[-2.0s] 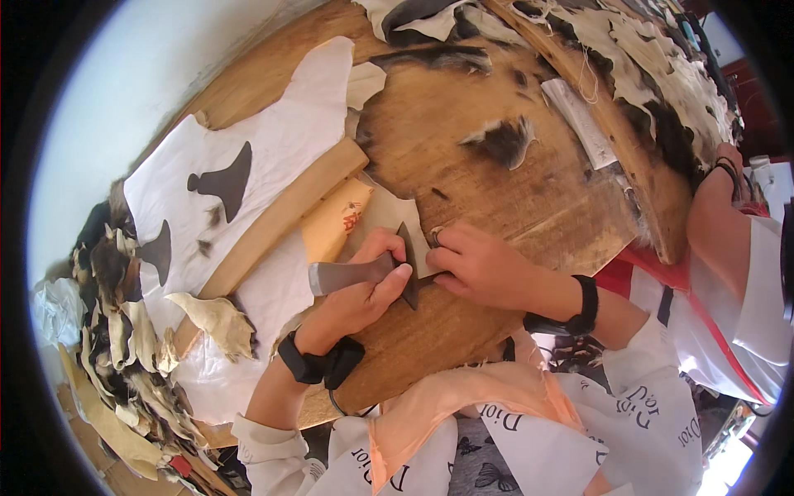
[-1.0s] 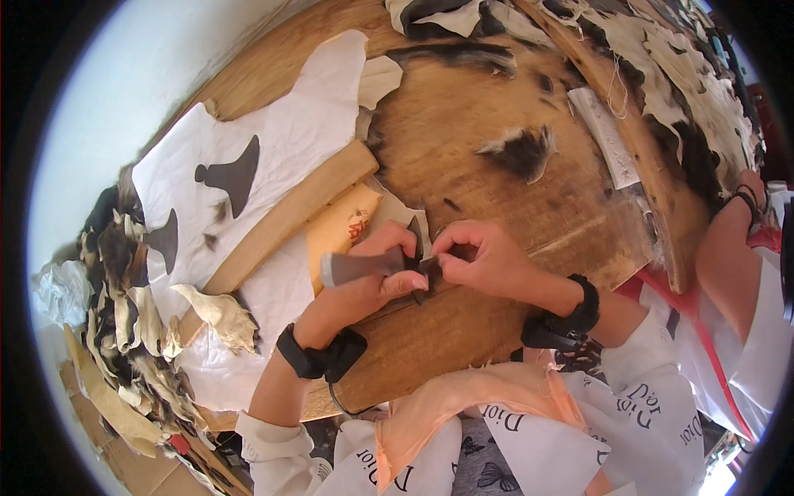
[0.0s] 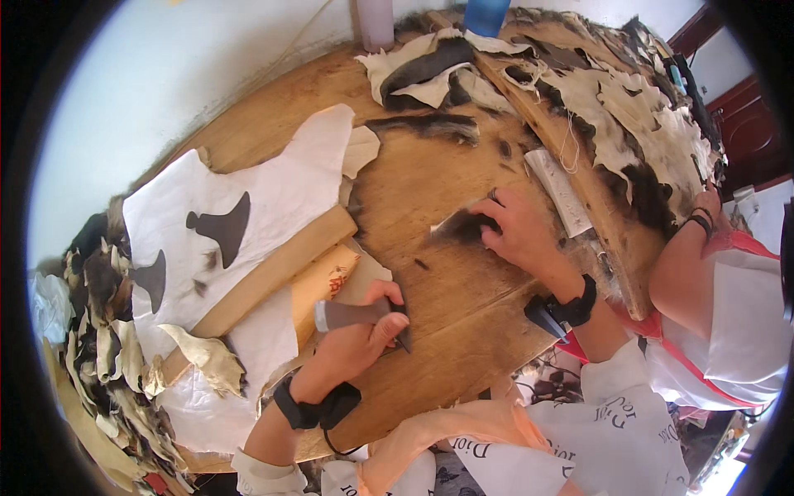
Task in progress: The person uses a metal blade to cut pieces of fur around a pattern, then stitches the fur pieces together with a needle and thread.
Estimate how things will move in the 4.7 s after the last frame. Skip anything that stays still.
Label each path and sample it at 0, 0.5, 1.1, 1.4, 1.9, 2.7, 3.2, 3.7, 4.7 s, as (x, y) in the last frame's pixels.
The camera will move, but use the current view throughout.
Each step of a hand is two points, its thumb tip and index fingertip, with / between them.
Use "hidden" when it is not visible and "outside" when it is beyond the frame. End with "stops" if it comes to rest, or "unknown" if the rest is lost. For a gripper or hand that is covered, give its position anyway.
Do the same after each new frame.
metal fur-cutting blade: (366, 316) (378, 351) (389, 218) (451, 149) (460, 152) (476, 167) stops
triangular fur piece: (208, 357) (208, 357) (208, 357) (208, 357) (234, 261) (425, 275) (449, 267) (427, 308) (436, 324)
left hand: (406, 316)/(395, 305) (420, 361)/(406, 348) (334, 337)/(322, 317) (203, 341)/(197, 321) (259, 348)/(246, 331) (364, 317)/(365, 294) (370, 238)/(369, 230) (401, 234)/(399, 232) (416, 343)/(410, 358)
right hand: (488, 229)/(479, 208) (584, 339)/(587, 314) (400, 254)/(387, 238) (453, 161)/(450, 144) (459, 160)/(456, 139) (477, 298)/(471, 283) (505, 274)/(507, 281) (471, 328)/(482, 347) (411, 292)/(390, 248)

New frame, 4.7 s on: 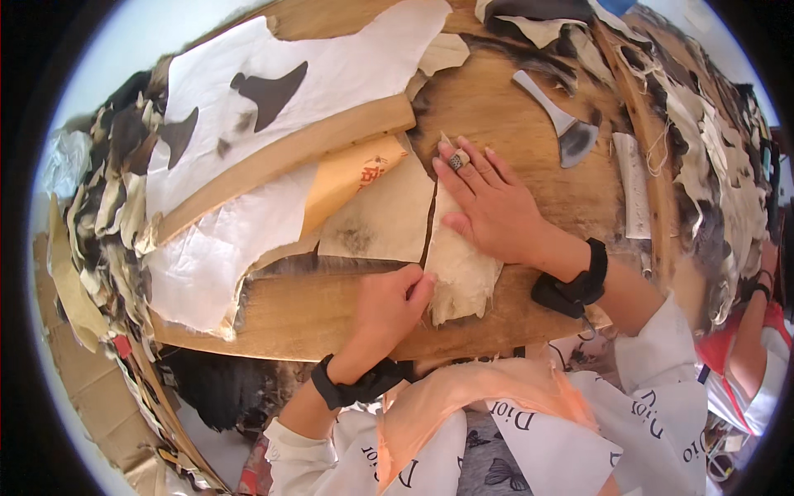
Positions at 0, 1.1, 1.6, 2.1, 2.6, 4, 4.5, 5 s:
triangular fur piece: (462, 263) (462, 244) stops
white paper vest pattern: (267, 134) (259, 138) (272, 179) (283, 185) (236, 161) (232, 154) stops
needle with white thread: (656, 146) (656, 146) (656, 146) (656, 146) (656, 146) hidden hidden (651, 124)
pale long-haired fur piece: hidden hidden hidden hidden hidden (581, 46) (598, 73) (562, 128)
left hand: (431, 275)/(418, 289) (341, 220)/(343, 196) (395, 256)/(439, 233) (388, 252)/(421, 222) (267, 217)/(275, 225) (308, 252)/(318, 267) (331, 268)/(342, 283) (295, 279)/(304, 293)
right hand: (447, 219)/(442, 164) (401, 125)/(389, 84) (402, 131)/(389, 84) (387, 135)/(377, 89) (388, 156)/(371, 118) (583, 76)/(583, 76) (627, 86)/(606, 64) (644, 131)/(639, 119)

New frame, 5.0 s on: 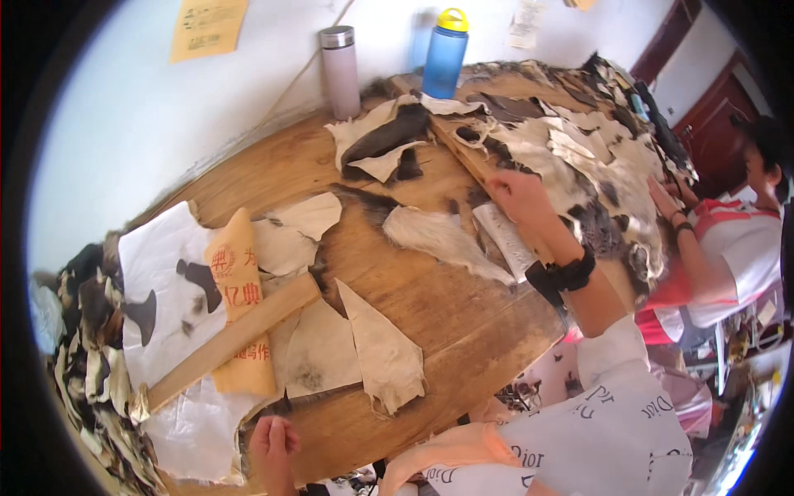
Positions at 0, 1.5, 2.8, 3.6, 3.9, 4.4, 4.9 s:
needle with white thread: (494, 186) (435, 134) (338, 168) (361, 356) (358, 352) stops
large dark fur piece with pale backing: (385, 136) (385, 136) (396, 109) (356, 220) stops
left hand: (278, 420)/(289, 429) (265, 348)/(277, 349) (264, 405)/(250, 391) (370, 364)/(353, 361) (370, 366)/(352, 361) (359, 368)/(347, 359) (353, 369)/(348, 363)
right hand: (496, 191)/(490, 183) (503, 75)/(502, 78) (415, 59)/(420, 54) (367, 346)/(354, 346) (368, 347)/(354, 345) (360, 352)/(353, 345) (351, 341)/(347, 342)

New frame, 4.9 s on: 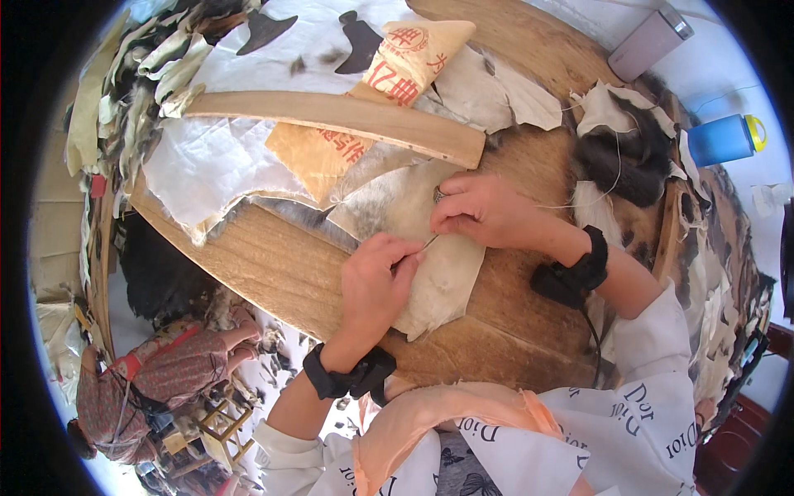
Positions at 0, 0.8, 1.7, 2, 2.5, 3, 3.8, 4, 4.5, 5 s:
triangular fur piece: (444, 275) (449, 287) (447, 285) (463, 262) (447, 271) (447, 276) (452, 270) (452, 269) (446, 272) (452, 275)
needle with white thread: (431, 242) (439, 241) (437, 238) (552, 209) (581, 261) (539, 244) (513, 311) (454, 287) (448, 259) (481, 302)
left hand: (416, 256)/(417, 246) (426, 257)/(431, 246) (427, 249)/(427, 245) (431, 253)/(436, 240) (415, 258)/(427, 245) (421, 257)/(433, 244) (420, 258)/(432, 244) (416, 243)/(423, 235) (428, 248)/(432, 232) (426, 240)/(423, 235)
right hand: (445, 232)/(442, 230) (449, 245)/(437, 227) (452, 263)/(440, 261) (575, 190)/(570, 201) (649, 242)/(648, 222) (476, 262)/(481, 254) (545, 315)/(544, 317) (479, 298)/(475, 294) (466, 285)/(463, 280) (519, 297)/(511, 291)

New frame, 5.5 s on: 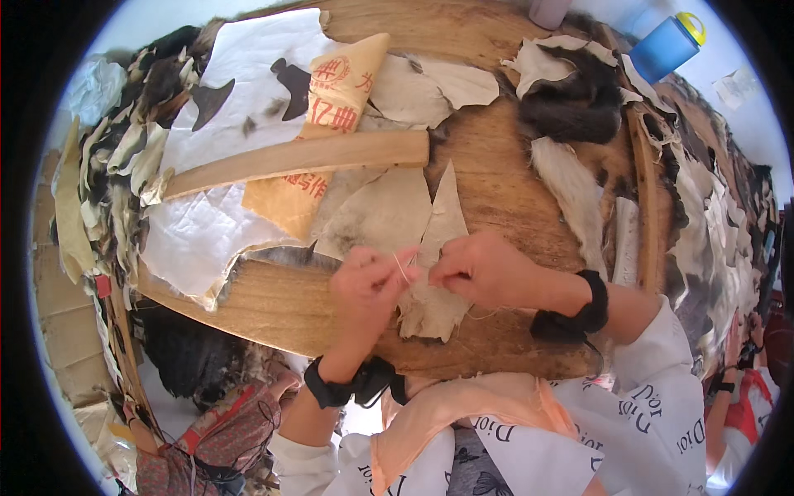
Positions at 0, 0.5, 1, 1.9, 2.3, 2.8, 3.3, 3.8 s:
needle with white thread: (419, 270) (478, 256) (416, 277) (523, 296) (540, 308) (614, 253) (635, 224) hidden
left hand: (424, 283)/(421, 265) (407, 250)/(403, 246) (420, 291)/(429, 273) (386, 244)/(388, 241) (441, 267)/(439, 265) (425, 260)/(420, 257) (437, 283)/(435, 219) (341, 221)/(327, 180)
right hand: (446, 277)/(439, 277) (524, 258)/(518, 255) (446, 280)/(437, 275) (560, 291)/(552, 289) (580, 322)/(574, 318) (646, 226)/(645, 217) (647, 215)/(647, 215) (582, 181)/(591, 170)

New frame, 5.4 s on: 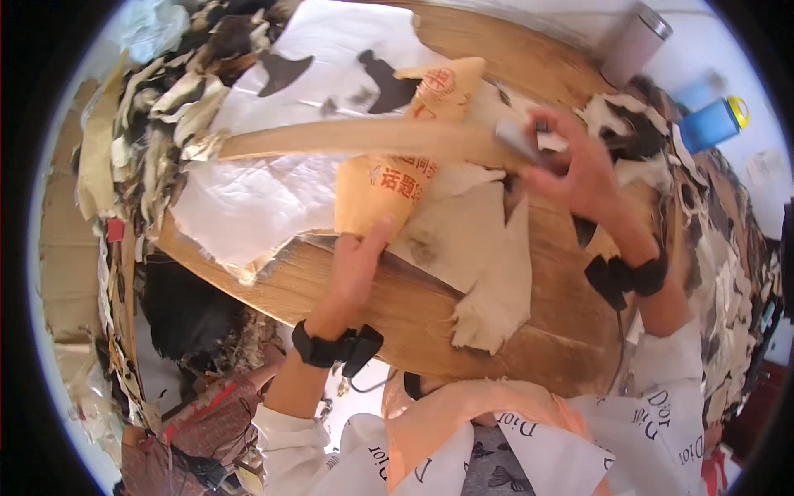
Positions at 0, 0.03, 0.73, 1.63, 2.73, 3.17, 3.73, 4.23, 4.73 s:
metal fur-cutting blade: (531, 151) (541, 140) (561, 182) (507, 266) (516, 279) (576, 281) (408, 252) (480, 271) (480, 270)
triangular fur piece: (499, 283) (499, 283) (499, 283) (486, 326) (513, 287) (513, 287) (513, 287) (516, 272) (516, 262)
long wooden slat: (378, 136) (384, 128) (391, 162) stops
white paper vest pattern: (316, 161) (320, 155) (381, 144) (367, 131) stops
dark brown fur offcut: hidden hidden hidden hidden (364, 289) (400, 291) stops
left hand: (388, 218)/(400, 208) (405, 228)/(412, 217) (496, 352)/(501, 296) (455, 307)/(452, 305) (390, 323)/(391, 316) (547, 347)/(510, 260) (420, 238)/(422, 230) (504, 265)/(500, 253) (503, 267)/(500, 257)
right hand: (530, 173)/(534, 117) (536, 161)/(542, 104) (548, 209)/(528, 203) (486, 296)/(473, 291) (510, 310)/(495, 319) (517, 314)/(529, 292) (524, 229)/(514, 225) (516, 231)/(514, 224) (510, 227)/(511, 225)

